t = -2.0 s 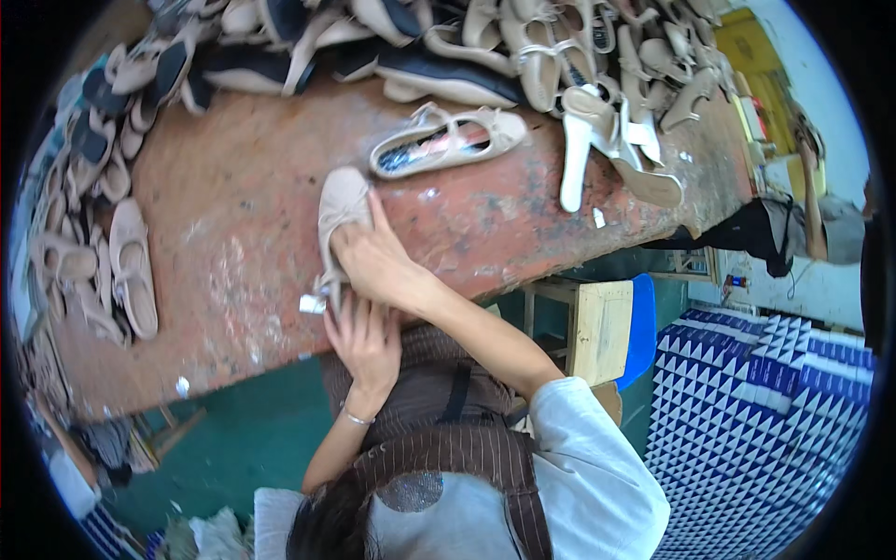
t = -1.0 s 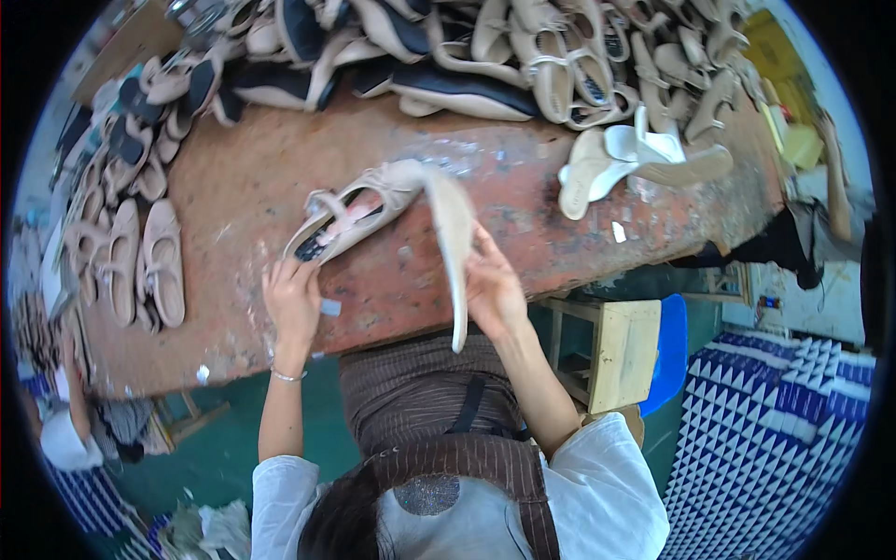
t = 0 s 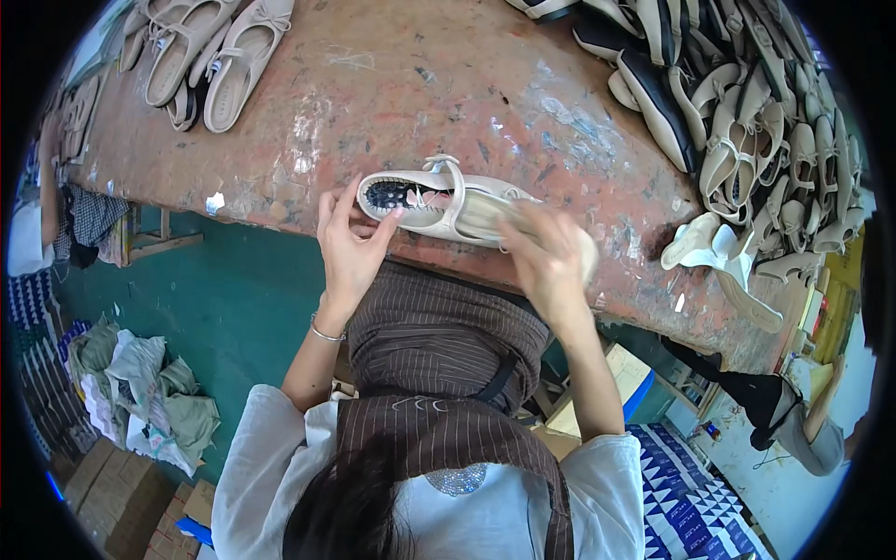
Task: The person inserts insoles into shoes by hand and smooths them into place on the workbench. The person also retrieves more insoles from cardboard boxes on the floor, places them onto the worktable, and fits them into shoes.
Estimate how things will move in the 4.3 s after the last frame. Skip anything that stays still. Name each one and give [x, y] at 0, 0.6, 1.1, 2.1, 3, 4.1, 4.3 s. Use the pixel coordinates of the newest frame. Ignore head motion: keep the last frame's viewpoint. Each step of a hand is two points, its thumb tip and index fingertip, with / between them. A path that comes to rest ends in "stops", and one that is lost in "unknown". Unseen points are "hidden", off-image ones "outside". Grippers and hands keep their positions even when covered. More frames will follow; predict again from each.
beige ballet flat with strap and bow: [445, 204] [445, 205] [444, 205] [489, 190] [483, 173] [196, 37] [196, 37]
beige insole with white underside: [525, 232] [455, 202] [445, 203] [488, 187] hidden hidden hidden
beige insole with white underside: hidden hidden hidden hidden hidden [641, 217] [657, 228]
left hand: [393, 210]/[361, 174] [401, 212]/[375, 176] [403, 204]/[375, 180] [442, 260]/[430, 256] [476, 276]/[481, 244] [573, 145]/[571, 134] [609, 60]/[583, 17]
right hand: [514, 246]/[504, 221] [453, 219]/[445, 207] [444, 218]/[432, 205] [540, 150]/[563, 109] [477, 190]/[489, 164] [624, 232]/[635, 214] [659, 247]/[685, 219]

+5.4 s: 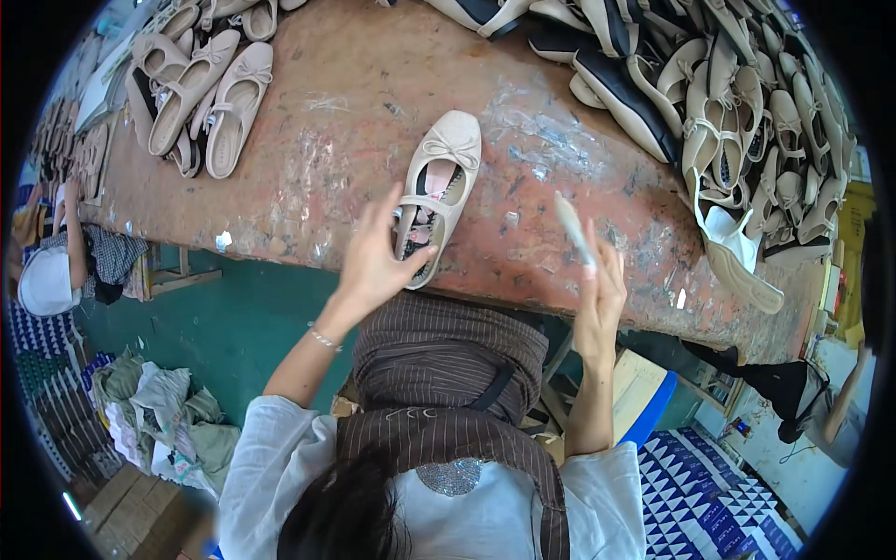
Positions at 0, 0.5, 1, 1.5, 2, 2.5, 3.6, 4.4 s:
beige ballet flat with strap and bow: [437, 196] [455, 238] [447, 234] [451, 237] [474, 224] [487, 203] [421, 159] hidden
beige insole with white underside: [577, 235] [516, 266] [462, 238] [469, 241] [479, 222] [489, 227] hidden hidden
beige insole with white underside: hidden hidden hidden hidden hidden hidden [748, 280] [695, 288]
left hand: [412, 235]/[393, 186] [397, 224]/[377, 189] [406, 235]/[377, 205] [392, 215]/[385, 215] [399, 247]/[391, 252] [481, 301]/[483, 259] [382, 237]/[380, 222] [687, 209]/[665, 162]
right hand: [584, 265]/[588, 226] [486, 268]/[477, 249] [428, 239]/[422, 235] [438, 264]/[408, 245] [503, 216]/[503, 188] [481, 252]/[486, 220] [629, 228]/[632, 214] [627, 264]/[623, 247]

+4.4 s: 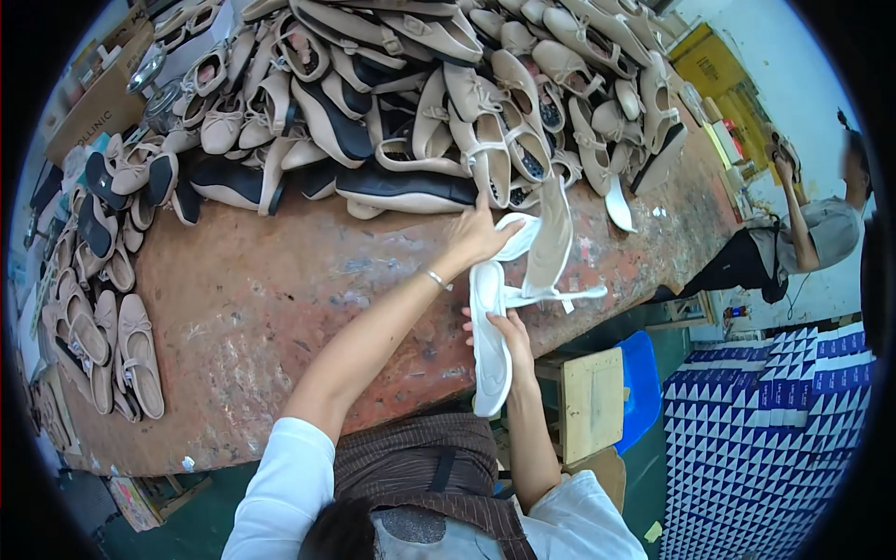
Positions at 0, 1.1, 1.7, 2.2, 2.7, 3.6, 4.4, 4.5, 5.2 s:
beige ballet flat with strap and bow: hidden hidden [281, 97] [314, 347] [294, 409] [321, 380] [325, 381] [322, 383] [327, 362]
beige insole with white underside: [489, 336] [436, 373] [460, 342] [451, 311] [362, 394] [335, 379] [341, 376] [341, 376] [316, 362]
beige insole with white underside: [549, 238] [482, 294] stops
beige insole with white underside: [518, 235] [420, 287] [454, 230] stops
beige insole with white underside: [557, 294] [527, 243] [532, 235] stops
left hand: [517, 224]/[478, 196] [471, 248]/[474, 237] [320, 97]/[287, 102] [293, 398]/[284, 390] [329, 417]/[305, 395] [304, 402]/[272, 382] [280, 385]/[280, 384] [274, 384]/[275, 387] [316, 400]/[302, 395]
right hand: [489, 316]/[482, 299] [432, 339]/[417, 337] [471, 316]/[445, 313] [452, 336]/[442, 318] [381, 413]/[363, 365] [327, 386]/[316, 382] [330, 401]/[300, 394] [334, 400]/[307, 390] [330, 373]/[324, 372]

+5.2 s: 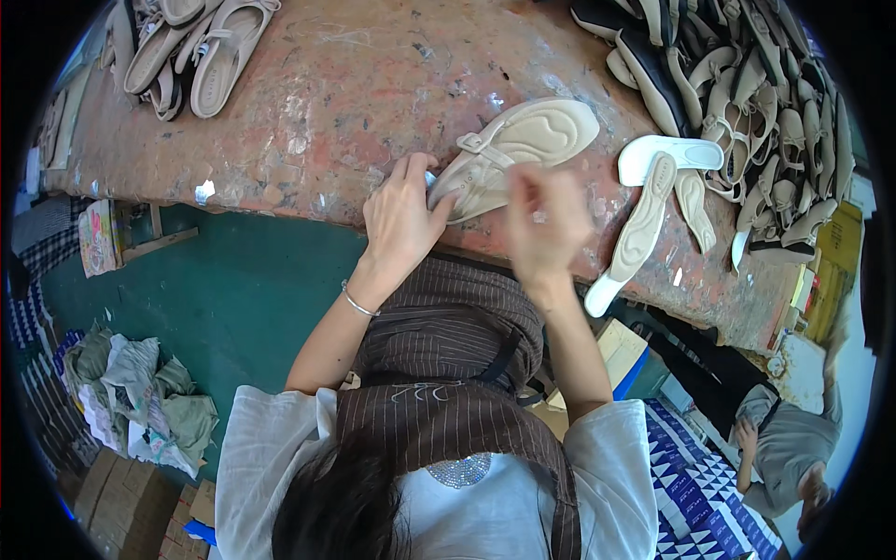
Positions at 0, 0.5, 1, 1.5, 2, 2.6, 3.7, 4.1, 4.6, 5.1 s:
beige ballet flat with strap and bow: [504, 162] [506, 164] [506, 163] [509, 163] [521, 165] [514, 143] [518, 140] outside hidden hidden
beige insole with white underside: [602, 294] [602, 294] [602, 294] [602, 294] [602, 294] [602, 294] [602, 294] [602, 294] [558, 296] [616, 127]
beige insole with white underside: [644, 217] [644, 217] [644, 217] [644, 217] [644, 217] [644, 217] [644, 217] [644, 208] [597, 162] [591, 209]
beige insole with white underside: [669, 155] [669, 155] [669, 155] [669, 155] [669, 155] [669, 155] [669, 155] [669, 155] [609, 101] [546, 69]
left hand: [442, 192]/[429, 178] [459, 196]/[440, 172] [458, 195]/[441, 171] [462, 192]/[439, 168] [476, 200]/[456, 167] [489, 262]/[491, 225] [499, 258]/[503, 213] [326, 42]/[313, 29] [573, 123]/[573, 131] [595, 142]/[565, 99]
right hand: [517, 176]/[521, 169] [479, 175]/[477, 169] [476, 192]/[489, 168] [553, 194]/[542, 203] [558, 127]/[601, 110] [496, 160]/[503, 126] [514, 138]/[512, 141] [630, 199]/[676, 200] [595, 164]/[613, 147] [618, 164]/[612, 150]

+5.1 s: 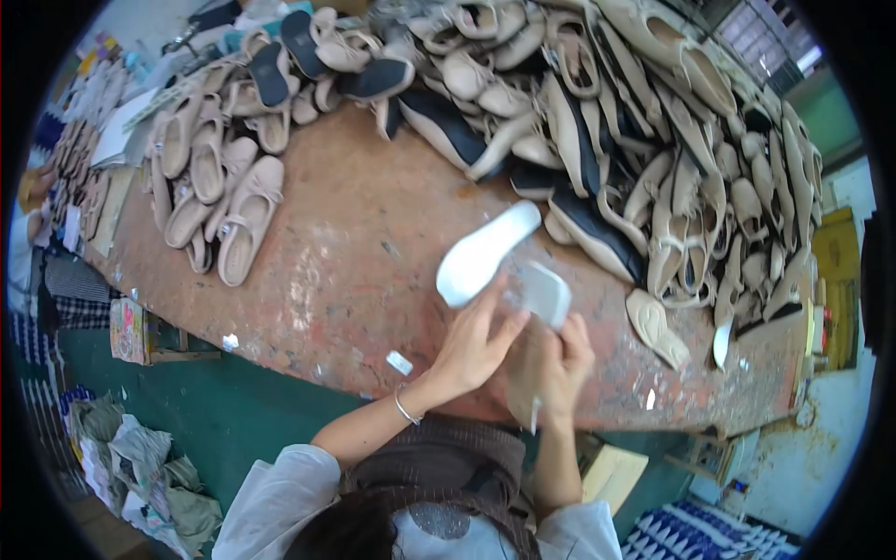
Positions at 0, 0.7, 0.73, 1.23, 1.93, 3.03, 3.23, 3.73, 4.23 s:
beige ballet flat with strap and bow: hidden hidden hidden hidden hidden [357, 43] [352, 43] [373, 345] [440, 368]
beige insole with white underside: [542, 295] [543, 347] [546, 349] [686, 375] [551, 388] [549, 388] [556, 383] [543, 377] [514, 394]
beige insole with white underside: [525, 371] [496, 369] [496, 368] [557, 325] [542, 299] stops
left hand: [522, 315]/[502, 276] [512, 354]/[494, 297] [511, 354]/[496, 312] [487, 309]/[495, 308] [334, 97]/[317, 76] [301, 76]/[317, 51] [343, 62]/[350, 45] [403, 344]/[397, 317] [383, 359]/[368, 332]
right hand: [548, 327]/[542, 316] [529, 362]/[528, 342] [531, 362]/[532, 342] [711, 385]/[707, 364] [599, 357]/[570, 331] [592, 358]/[561, 337] [596, 352]/[568, 329] [560, 358]/[544, 343] [476, 394]/[468, 381]

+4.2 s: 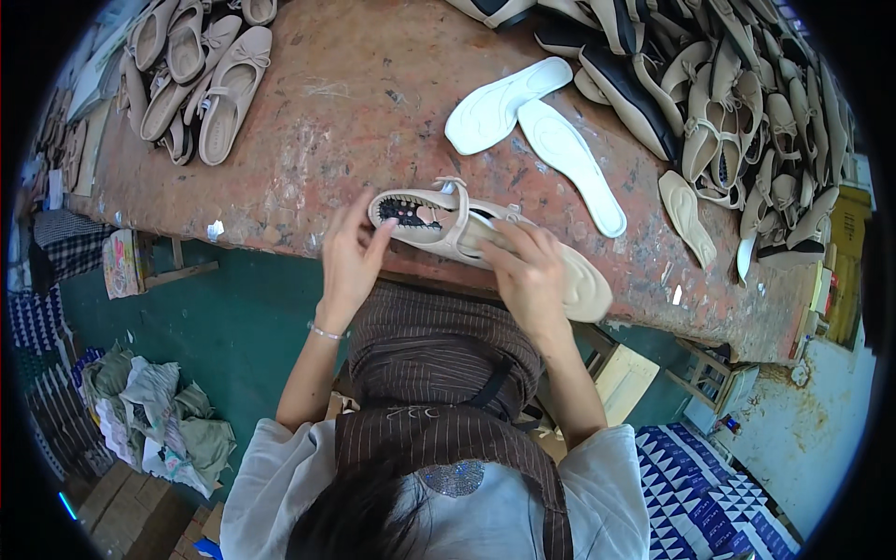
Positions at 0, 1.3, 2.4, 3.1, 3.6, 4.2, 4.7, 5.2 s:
beige ballet flat with strap and bow: [455, 228] [450, 236] [506, 209] [501, 200] [491, 176] outside stops
beige ballet flat with strap and bow: outside outside outside outside outside outside [434, 214] [447, 228]
beige insole with white underside: [539, 263] [471, 246] [501, 242] [509, 212] hidden hidden hidden hidden
beige insole with white underside: [571, 164] [571, 164] [571, 164] [571, 164] [571, 164] [595, 202] [619, 278] [528, 261]
left hand: [387, 223]/[369, 193] [379, 211]/[375, 202] [484, 314]/[491, 270] [487, 309]/[492, 274] [480, 298]/[482, 266] outside [502, 246]/[499, 186] [396, 230]/[368, 194]
right hand: [496, 261]/[487, 245] [419, 257]/[412, 238] [487, 264]/[490, 248] [495, 235]/[511, 197] [498, 209]/[497, 204] [608, 220]/[629, 180] [645, 262]/[629, 229] [497, 264]/[484, 244]

